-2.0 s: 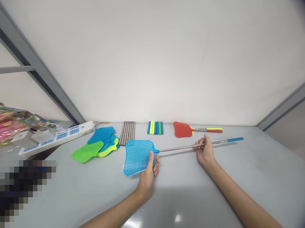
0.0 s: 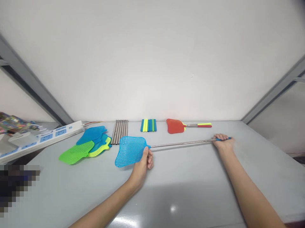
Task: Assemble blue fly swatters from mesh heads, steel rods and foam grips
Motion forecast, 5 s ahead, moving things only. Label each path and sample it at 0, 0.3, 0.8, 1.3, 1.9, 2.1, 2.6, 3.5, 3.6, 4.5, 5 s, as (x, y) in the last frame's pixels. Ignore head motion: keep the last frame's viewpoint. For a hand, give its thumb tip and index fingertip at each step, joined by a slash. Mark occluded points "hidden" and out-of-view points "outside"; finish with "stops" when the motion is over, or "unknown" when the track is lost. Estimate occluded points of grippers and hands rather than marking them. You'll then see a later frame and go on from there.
blue fly swatter with steel rod and blue grip: (169, 145) (168, 143) (171, 145) (172, 145) (168, 146) (169, 146) (169, 147) (168, 148) (167, 147) (160, 146) (158, 150)
left hand: (149, 148)/(152, 154) (150, 147)/(156, 153) (153, 150)/(160, 158) (157, 151)/(163, 160) (153, 151)/(160, 160) (153, 151)/(160, 160) (153, 153)/(161, 163) (153, 153)/(161, 164) (152, 152)/(159, 162) (138, 144)/(141, 146) (146, 145)/(148, 155)
right hand: (231, 136)/(228, 138) (232, 135)/(229, 138) (231, 137)/(226, 140) (219, 133)/(216, 136) (191, 134)/(196, 140) (190, 135)/(195, 141) (190, 135)/(195, 141) (187, 137)/(192, 143) (186, 136)/(190, 141) (174, 140)/(171, 149) (170, 144)/(168, 158)

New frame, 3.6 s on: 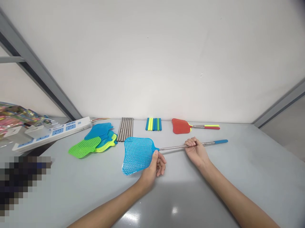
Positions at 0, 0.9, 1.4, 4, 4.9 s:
blue fly swatter with steel rod and blue grip: (173, 148) (165, 146) (164, 150) (168, 159) (164, 164)
left hand: (157, 151)/(164, 162) (143, 143)/(146, 145) (152, 144)/(154, 154) unknown
right hand: (192, 137)/(197, 142) (181, 141)/(177, 150) (176, 145)/(174, 159) (180, 143)/(187, 154) (176, 146)/(182, 159)

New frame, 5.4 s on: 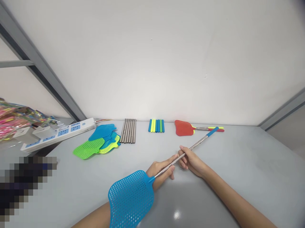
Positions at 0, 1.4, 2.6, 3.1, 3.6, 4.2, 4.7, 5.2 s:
blue fly swatter with steel rod and blue grip: (168, 167) (179, 144) (176, 152) (178, 156) (177, 157) (177, 161) (178, 164) (178, 161)
left hand: (174, 167)/(177, 154) (158, 150)/(167, 162) (148, 149)/(154, 153) (149, 153)/(157, 164) (150, 155)/(158, 168) (151, 158)/(159, 179) (153, 159)/(162, 159) (155, 156)/(163, 154)
right hand: (181, 146)/(186, 161) (190, 140)/(194, 151) (184, 148)/(188, 164) (181, 151)/(185, 170) (180, 152)/(183, 172) (177, 156)/(180, 178) (175, 157)/(177, 182) (176, 155)/(173, 177)

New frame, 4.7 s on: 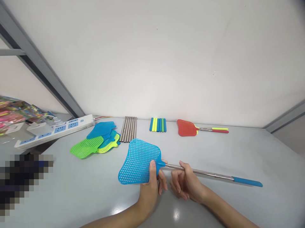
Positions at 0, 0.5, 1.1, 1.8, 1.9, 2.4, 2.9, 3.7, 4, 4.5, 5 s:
left hand: (155, 162)/(164, 162) (158, 159)/(165, 156) (158, 156)/(165, 157) (160, 156)/(161, 145) (161, 157)/(160, 146) (161, 156)/(160, 146) (160, 156)/(161, 146) (160, 155)/(160, 144) (160, 155)/(162, 145) (161, 154)/(166, 145) (161, 154)/(166, 145)
right hand: (178, 161)/(180, 188) (179, 158)/(176, 183) (180, 156)/(174, 174) (181, 156)/(175, 173) (181, 156)/(175, 173) (182, 155)/(174, 172) (181, 156)/(175, 175) stops

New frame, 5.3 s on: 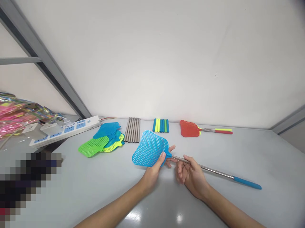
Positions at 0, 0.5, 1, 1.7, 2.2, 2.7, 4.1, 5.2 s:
blue fly swatter with steel rod and blue grip: (187, 161) (183, 156) (187, 163) (185, 155) (177, 146) stops
left hand: (165, 154)/(171, 147) (159, 148)/(167, 144) (164, 156)/(174, 149) (160, 149)/(170, 147) (156, 144)/(163, 143) (159, 147)/(164, 144) (160, 147)/(163, 154) (162, 148)/(166, 157)
right hand: (184, 155)/(182, 172) (190, 153)/(189, 170) (185, 157)/(185, 178) (189, 148)/(194, 162) (200, 141)/(206, 153) (201, 141)/(206, 153) (199, 141)/(203, 150) (199, 142)/(202, 155)

